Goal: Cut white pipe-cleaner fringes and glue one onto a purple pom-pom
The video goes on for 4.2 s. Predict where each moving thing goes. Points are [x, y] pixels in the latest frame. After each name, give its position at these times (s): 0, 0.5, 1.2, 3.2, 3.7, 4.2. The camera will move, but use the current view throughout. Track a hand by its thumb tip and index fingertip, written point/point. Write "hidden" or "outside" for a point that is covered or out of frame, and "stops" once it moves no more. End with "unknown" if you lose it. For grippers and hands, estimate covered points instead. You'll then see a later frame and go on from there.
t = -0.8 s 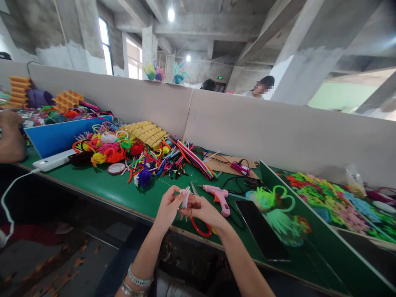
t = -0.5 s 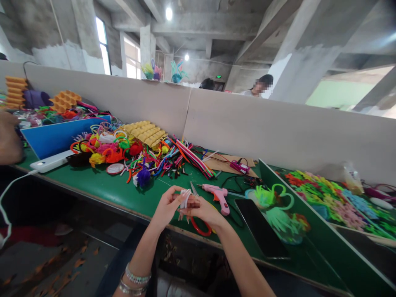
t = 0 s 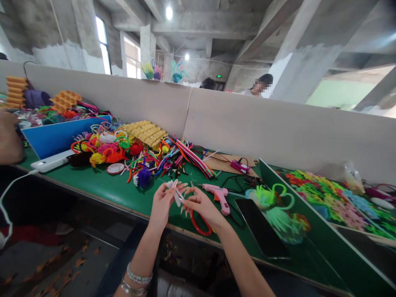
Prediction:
white pipe-cleaner bundle: [176, 194] [171, 193] [174, 193] [159, 184] [168, 175] [178, 185]
left hand: [177, 186]/[177, 183] [169, 183]/[169, 180] [173, 184]/[173, 181] [161, 182]/[158, 190] [168, 172]/[170, 182] [180, 187]/[180, 185]
right hand: [184, 202]/[184, 196] [180, 206]/[176, 196] [185, 204]/[180, 196] unknown

